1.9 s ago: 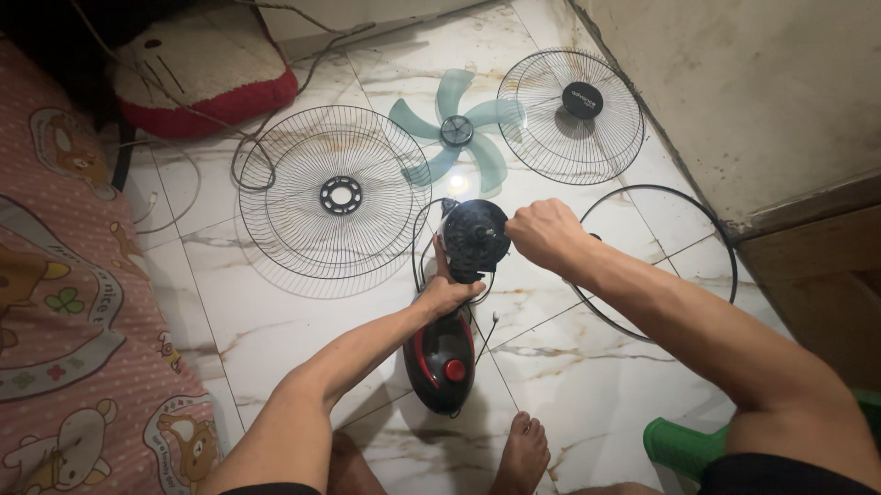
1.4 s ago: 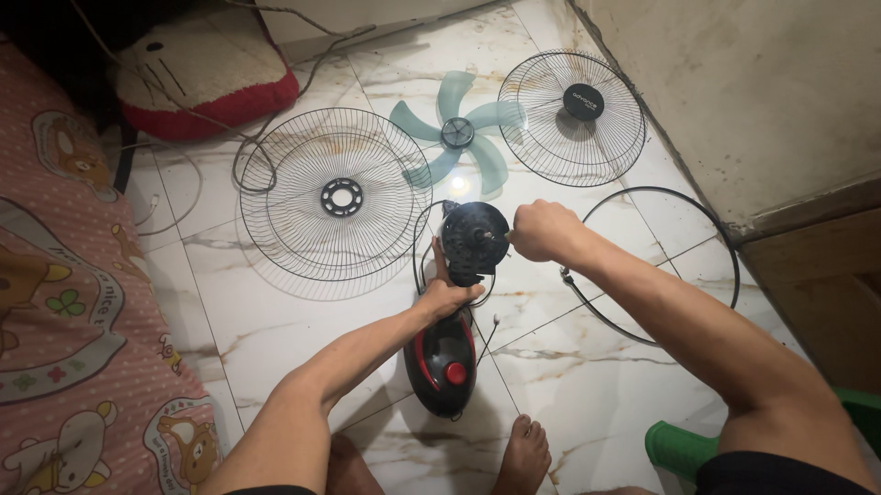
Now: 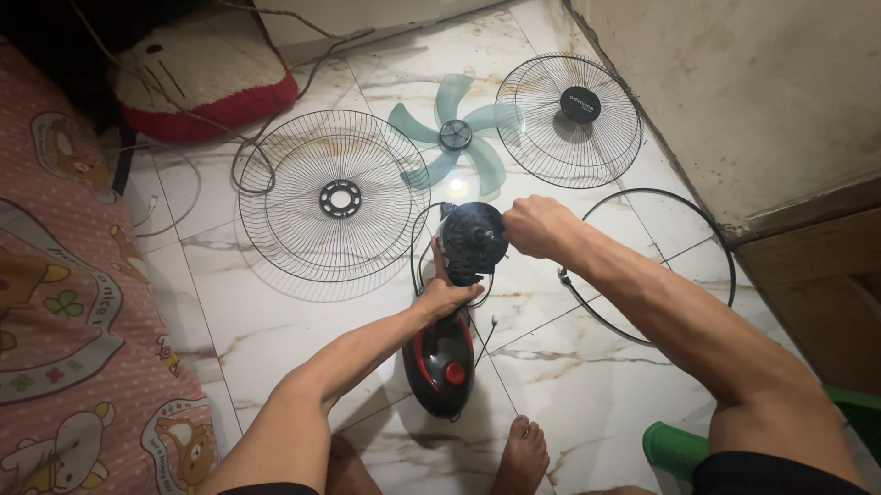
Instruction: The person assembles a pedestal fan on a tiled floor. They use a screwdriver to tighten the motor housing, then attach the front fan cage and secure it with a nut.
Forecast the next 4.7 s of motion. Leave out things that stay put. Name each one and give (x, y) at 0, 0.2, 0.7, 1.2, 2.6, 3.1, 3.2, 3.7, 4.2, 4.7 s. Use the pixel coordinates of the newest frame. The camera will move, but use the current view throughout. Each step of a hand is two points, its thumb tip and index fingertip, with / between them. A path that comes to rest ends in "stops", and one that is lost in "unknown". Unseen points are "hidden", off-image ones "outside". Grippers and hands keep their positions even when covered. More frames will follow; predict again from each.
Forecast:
small green and clear screwdriver: hidden hidden hidden (529, 240) hidden hidden hidden (515, 233) (533, 271) hidden
right hand: (511, 236)/(522, 234) (509, 235)/(522, 234) (534, 215)/(547, 229) (527, 241)/(532, 238) (507, 238)/(509, 239) (509, 234)/(512, 237) (509, 235)/(511, 236) (516, 232)/(530, 234) (532, 273)/(538, 274) (518, 263)/(524, 256)

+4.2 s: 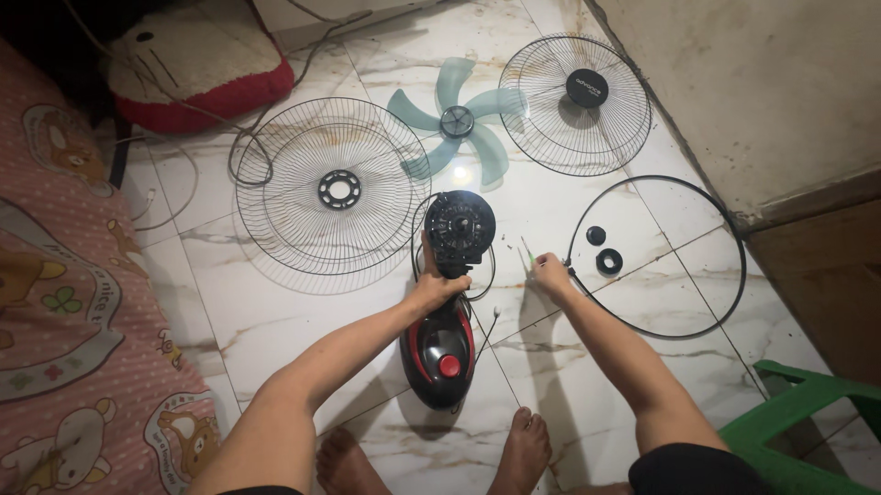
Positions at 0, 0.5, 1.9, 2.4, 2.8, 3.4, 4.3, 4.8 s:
small green and clear screwdriver: (531, 258) hidden (516, 267) stops
tiny screw: (504, 238) (504, 238) (482, 185) (484, 185) (494, 184) hidden hidden hidden
left hand: (469, 280)/(416, 230) (470, 278)/(418, 228) (467, 287)/(440, 224) (470, 289)/(426, 228) stops
right hand: (530, 260)/(537, 261) (516, 251)/(522, 243) (493, 180)/(481, 184) (494, 180)/(482, 183) (504, 180)/(494, 181) (501, 187)/(490, 185) (483, 215)/(481, 206) (479, 218)/(483, 212)

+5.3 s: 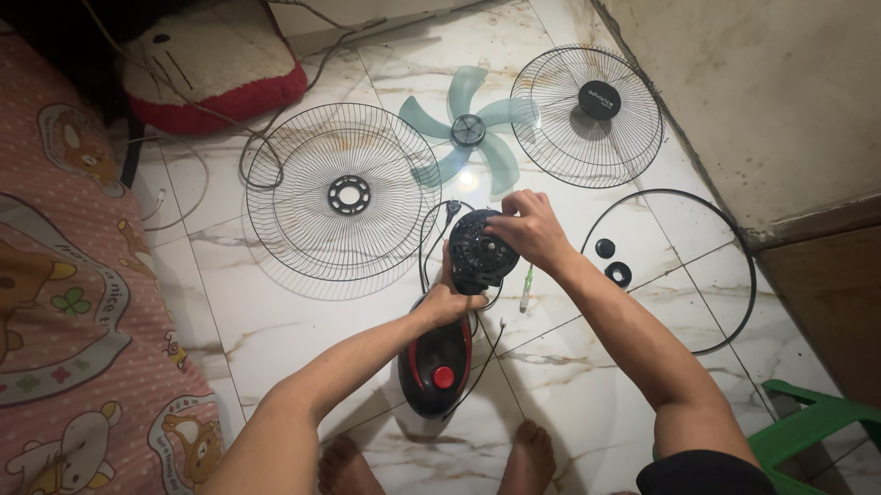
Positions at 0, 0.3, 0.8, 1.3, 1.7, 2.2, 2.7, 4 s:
small green and clear screwdriver: (527, 287) (527, 287) (527, 287) (527, 287) (527, 287) (527, 287) (529, 285) (551, 219)
right hand: (489, 233)/(490, 222) (491, 235)/(492, 227) (500, 233)/(497, 233) (493, 235)/(495, 232) (495, 233)/(503, 230) (509, 226)/(511, 217) (522, 295)/(543, 292) (560, 214)/(541, 213)

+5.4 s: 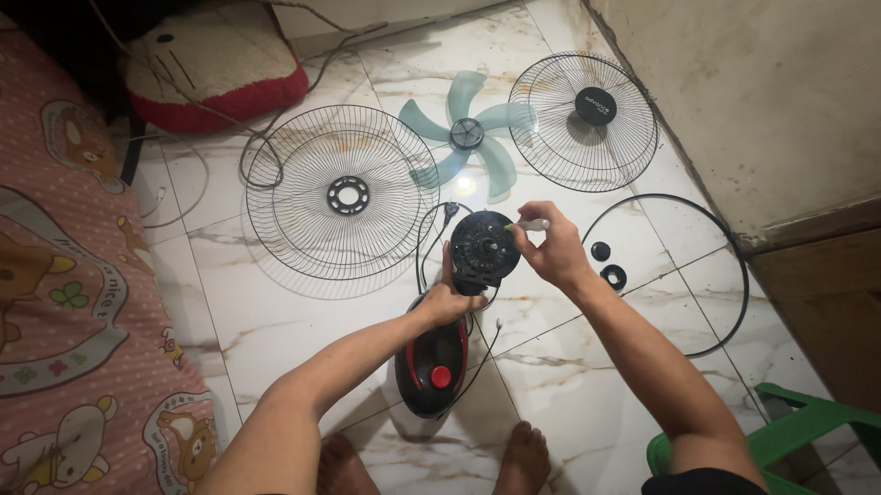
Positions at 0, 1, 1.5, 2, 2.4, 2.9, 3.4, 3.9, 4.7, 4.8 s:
left hand: (485, 301)/(438, 240) (485, 303)/(442, 241) (484, 301)/(440, 242) (484, 302)/(440, 242) (487, 306)/(475, 250) (490, 305)/(465, 244) (486, 305)/(441, 244) stops
right hand: (515, 229)/(525, 211) (479, 215)/(513, 213) (511, 216)/(520, 217) (524, 228)/(528, 226) (518, 231)/(530, 237) (522, 233)/(525, 231) (520, 237)/(528, 216) (533, 230)/(539, 219) (512, 224)/(531, 222) (527, 238)/(531, 219)

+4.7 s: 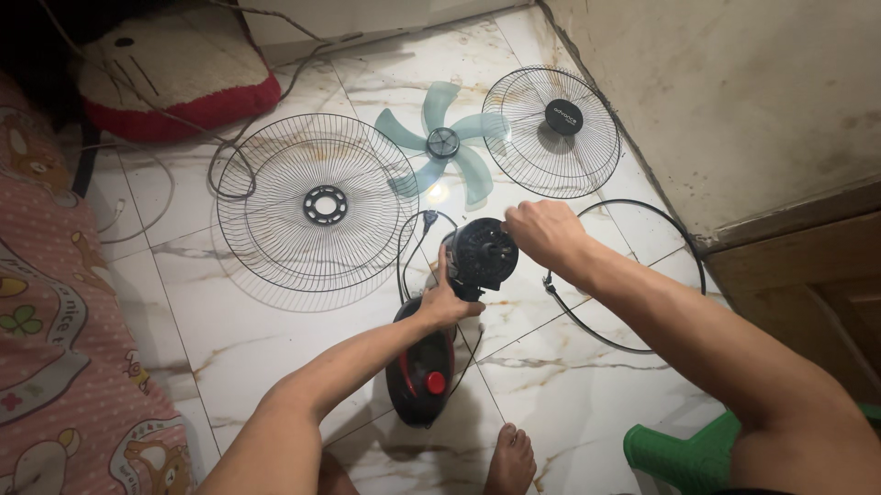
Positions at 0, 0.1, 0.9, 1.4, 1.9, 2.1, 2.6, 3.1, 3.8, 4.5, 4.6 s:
small green and clear screwdriver: hidden hidden (511, 229) (515, 230) (514, 229) (512, 229) hidden hidden (504, 247) hidden hidden
right hand: (504, 229)/(522, 226) (518, 242)/(522, 223) (508, 224)/(529, 230) (516, 227)/(533, 230) (516, 232)/(531, 223) (516, 230)/(527, 226) (515, 229)/(528, 234) (516, 234)/(529, 234) (512, 241)/(530, 234) (536, 235)/(535, 238) (535, 235)/(532, 236)

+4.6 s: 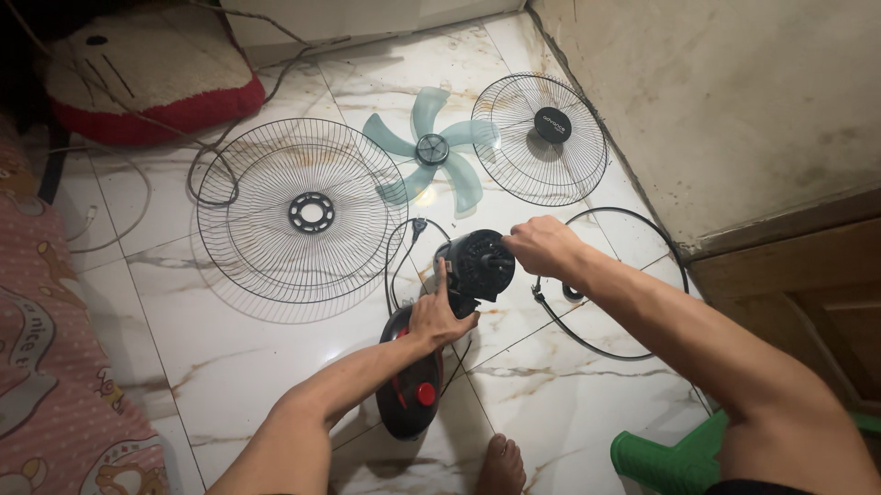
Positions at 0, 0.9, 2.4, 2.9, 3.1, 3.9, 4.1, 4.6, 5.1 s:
small green and clear screwdriver: hidden hidden (533, 272) hidden hidden hidden (528, 308) stops
tiny screw: hidden hidden hidden hidden hidden hidden hidden (493, 274) (476, 267)
right hand: (528, 249)/(524, 249) (514, 250)/(515, 257) (497, 278)/(500, 275) (477, 265)/(487, 268) (479, 267)/(487, 270) (484, 263)/(490, 267) (502, 262)/(504, 258) (495, 278)/(495, 269) (478, 268)/(483, 265)

